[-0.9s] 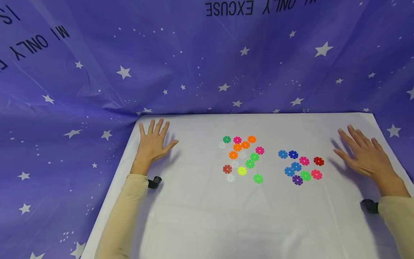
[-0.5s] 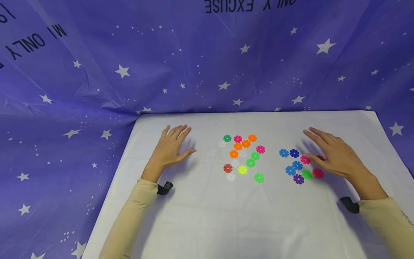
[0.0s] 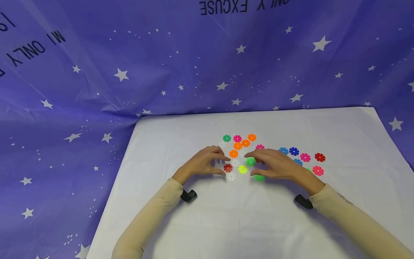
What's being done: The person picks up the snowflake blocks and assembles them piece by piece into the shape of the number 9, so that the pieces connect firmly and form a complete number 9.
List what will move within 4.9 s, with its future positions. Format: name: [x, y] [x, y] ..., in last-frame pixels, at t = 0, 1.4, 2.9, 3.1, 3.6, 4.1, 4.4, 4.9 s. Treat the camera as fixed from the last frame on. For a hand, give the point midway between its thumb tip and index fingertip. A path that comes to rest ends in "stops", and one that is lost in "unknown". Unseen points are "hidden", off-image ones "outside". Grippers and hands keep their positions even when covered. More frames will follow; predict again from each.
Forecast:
white snowflake block: [232, 176] [231, 168] [231, 154] [231, 155] [232, 155] [233, 154] [228, 149] [227, 149]
yellow snowflake block: [243, 169] [243, 166] [239, 153] [238, 153] [238, 153] [239, 152] [236, 149] [233, 150]
left hand: [226, 170] [230, 170] [230, 157] [230, 157] [232, 158] [235, 156] [230, 150] [228, 150]
right hand: [249, 167] [244, 168] [241, 156] [240, 155] [239, 156] [241, 154] [247, 154] [249, 167]

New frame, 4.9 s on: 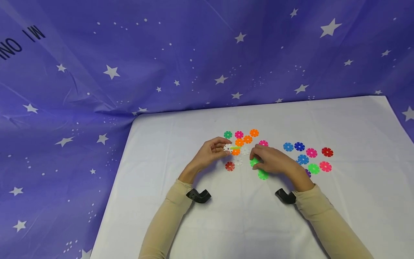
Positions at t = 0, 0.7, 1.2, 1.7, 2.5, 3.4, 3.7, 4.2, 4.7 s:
white snowflake block: [228, 148] [227, 152] [228, 155] [230, 159] [230, 158] [231, 156] hidden hidden hidden
light green snowflake block: [254, 162] [256, 159] [251, 156] [246, 154] [245, 149] [243, 151] [242, 151] [236, 149] [237, 150]
right hand: [251, 166] [254, 162] [248, 157] [247, 156] [246, 152] [246, 154] [244, 153] [257, 152] [259, 154]

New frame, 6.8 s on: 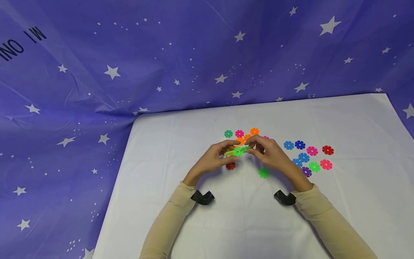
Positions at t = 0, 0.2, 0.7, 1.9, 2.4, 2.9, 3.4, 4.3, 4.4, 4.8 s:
white snowflake block: hidden hidden hidden hidden hidden hidden [228, 164] [219, 162] stops
yellow snowflake block: [230, 153] [227, 152] [219, 149] [220, 153] [225, 158] hidden hidden [220, 155] stops
light green snowflake block: [237, 152] [235, 150] [227, 147] hidden hidden [229, 155] [230, 157] hidden hidden hidden
light green snowflake block: [245, 148] [243, 148] [235, 145] [234, 149] [235, 149] [235, 149] [236, 150] [226, 144] stops
light green snowflake block: [264, 173] [264, 173] [264, 173] [262, 165] [249, 152] [245, 149] [243, 151] [233, 144] stops
left hand: [239, 153] [237, 152] [231, 147] [231, 150] [232, 150] [233, 150] [233, 152] [225, 143] [226, 142] [230, 145]
right hand: [246, 149] [249, 148] [258, 149] [260, 164] [249, 151] [247, 149] [246, 149] [242, 156] [239, 160] [240, 164]

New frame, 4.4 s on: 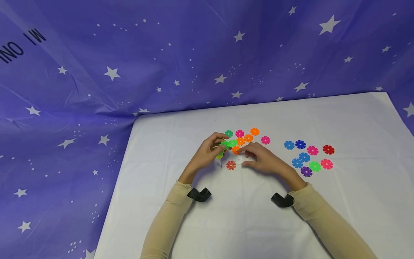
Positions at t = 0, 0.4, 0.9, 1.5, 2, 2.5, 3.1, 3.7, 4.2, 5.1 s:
white snowflake block: [219, 163] [221, 164] hidden hidden [219, 166] [213, 163] [207, 161] [208, 163] [214, 166] [223, 169]
yellow snowflake block: [220, 155] [220, 158] hidden hidden hidden hidden hidden [208, 158] [212, 161] [218, 163]
light green snowflake block: [225, 144] [225, 146] [226, 150] [226, 150] [226, 150] [228, 150] [211, 145] [211, 146] hidden hidden
light green snowflake block: [232, 144] [232, 145] [233, 149] [234, 150] [235, 151] [237, 150] [218, 145] [218, 144] [214, 149] [224, 151]
white snowflake block: [239, 160] [239, 160] [245, 148] [244, 147] [244, 148] [244, 148] [226, 142] [225, 143] [227, 146] [230, 145]
red snowflake block: [231, 165] [231, 165] [231, 165] [231, 165] [231, 165] [231, 165] [231, 165] [237, 167] [241, 146] [241, 144]
left hand: [226, 143] [230, 145] [233, 151] [233, 152] [234, 152] [236, 151] [221, 145] [222, 145] [226, 147] [228, 145]
right hand: [239, 160] [240, 164] [246, 150] [246, 149] [245, 149] [245, 149] [231, 168] [236, 169] [238, 148] [241, 145]

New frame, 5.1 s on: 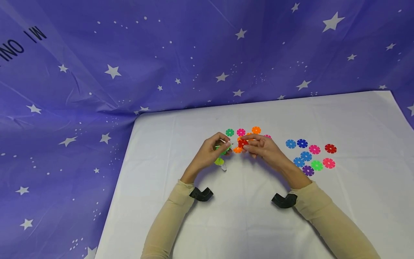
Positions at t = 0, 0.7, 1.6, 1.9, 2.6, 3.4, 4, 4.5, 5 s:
light green snowflake block: [219, 153] hidden hidden hidden hidden hidden [213, 153] [212, 157] [216, 161]
white snowflake block: [231, 144] [235, 146] [225, 144] [224, 145] [225, 146] [226, 146] [216, 143] [213, 142] hidden
red snowflake block: [243, 143] [242, 145] [232, 145] [232, 146] [233, 146] [234, 147] [224, 141] stops
white snowflake block: [247, 148] [247, 148] [247, 148] [247, 148] [245, 148] [243, 149] [232, 139] stops
right hand: [242, 144] [242, 146] [246, 151] [247, 151] [246, 151] [244, 152] [239, 150] [240, 154] [240, 154]

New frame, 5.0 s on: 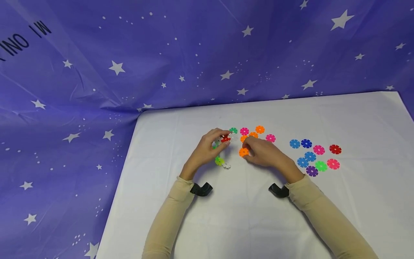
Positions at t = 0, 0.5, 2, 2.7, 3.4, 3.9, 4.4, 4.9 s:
white snowflake block: [226, 165] [236, 172] [236, 171] [233, 172] [236, 172] stops
yellow snowflake block: [219, 161] [229, 169] [229, 169] [226, 169] [229, 169] [229, 170] [228, 167] [230, 166]
red snowflake block: [225, 138] [227, 143] [228, 143] [228, 144] [231, 145] stops
orange snowflake block: [244, 152] [246, 140] stops
left hand: [230, 138] [233, 140] [235, 141] [235, 142] [237, 142] [237, 143] [235, 140] [238, 142]
right hand: [244, 154] [246, 142] stops

